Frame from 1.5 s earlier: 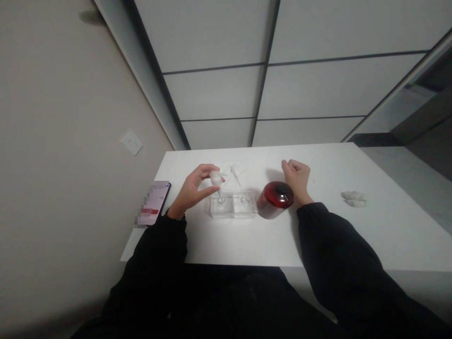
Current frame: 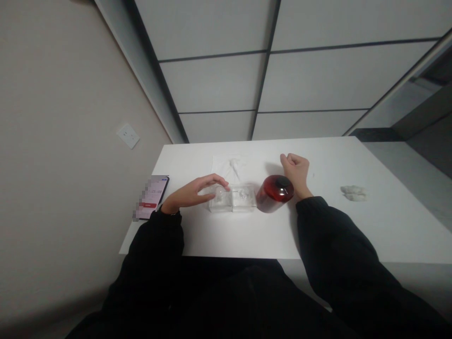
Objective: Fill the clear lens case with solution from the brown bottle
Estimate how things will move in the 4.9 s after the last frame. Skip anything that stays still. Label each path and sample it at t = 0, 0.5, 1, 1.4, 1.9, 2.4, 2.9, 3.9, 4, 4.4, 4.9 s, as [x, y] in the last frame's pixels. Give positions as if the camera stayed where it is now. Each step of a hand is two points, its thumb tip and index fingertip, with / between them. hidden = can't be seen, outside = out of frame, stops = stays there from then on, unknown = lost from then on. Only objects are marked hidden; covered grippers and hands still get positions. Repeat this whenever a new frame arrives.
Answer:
left hand: [221, 198]/[228, 188] [222, 203]/[230, 177] [219, 202]/[228, 169] [221, 205]/[227, 168] [221, 201]/[229, 176] [220, 203]/[225, 189] [221, 200]/[228, 194] [227, 203]/[221, 192] [225, 202]/[223, 193] [224, 203]/[225, 195] [228, 201]/[217, 192]

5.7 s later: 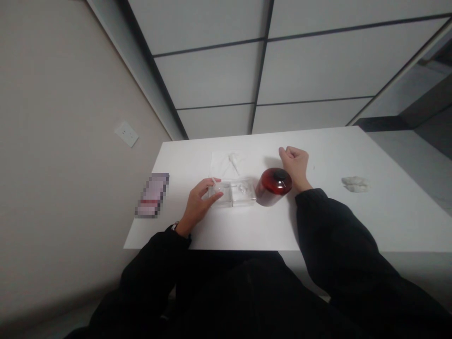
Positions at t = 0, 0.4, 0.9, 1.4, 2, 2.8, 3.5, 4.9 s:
white pump head with tube: [232, 160] [232, 160] [231, 159] [243, 157] [242, 183] [248, 185] stops
left hand: [222, 192]/[217, 191] [202, 175]/[204, 166] [238, 159]/[234, 155] [245, 164]/[242, 149] [245, 190]/[246, 182] [244, 196]/[269, 174] [242, 189]/[259, 160] [241, 192]/[262, 166]

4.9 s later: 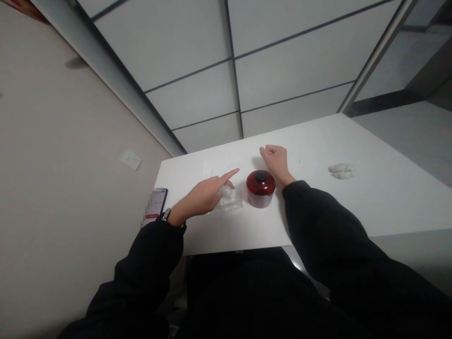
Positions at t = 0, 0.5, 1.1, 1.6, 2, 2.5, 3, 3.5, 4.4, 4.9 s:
left hand: [225, 195]/[239, 169] [232, 196]/[229, 181] [231, 196]/[228, 189] [231, 195]/[227, 189] [230, 195]/[230, 188] [220, 213]/[224, 180] [222, 207]/[224, 178] [221, 207]/[225, 179] [225, 206]/[208, 160] [217, 210]/[215, 185]
right hand: [262, 150]/[275, 156] [262, 150]/[274, 156] [262, 150]/[274, 156] [262, 151]/[274, 156] [262, 150]/[274, 157] [262, 151]/[274, 157] [279, 174]/[245, 159] [259, 191]/[239, 176] [279, 173]/[239, 159] [268, 170]/[235, 161]

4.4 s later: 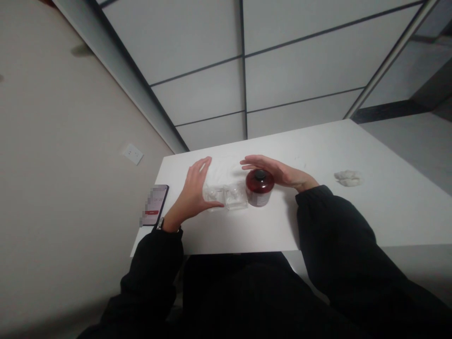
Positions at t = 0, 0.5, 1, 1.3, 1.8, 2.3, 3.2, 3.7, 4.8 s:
left hand: [228, 207]/[214, 159] [220, 210]/[218, 184] [221, 208]/[221, 191] [221, 208]/[219, 190] [220, 208]/[221, 192] [220, 209]/[220, 191] [220, 210]/[215, 192] stops
right hand: [289, 177]/[246, 159] [277, 173]/[242, 162] [271, 183]/[243, 180] stops

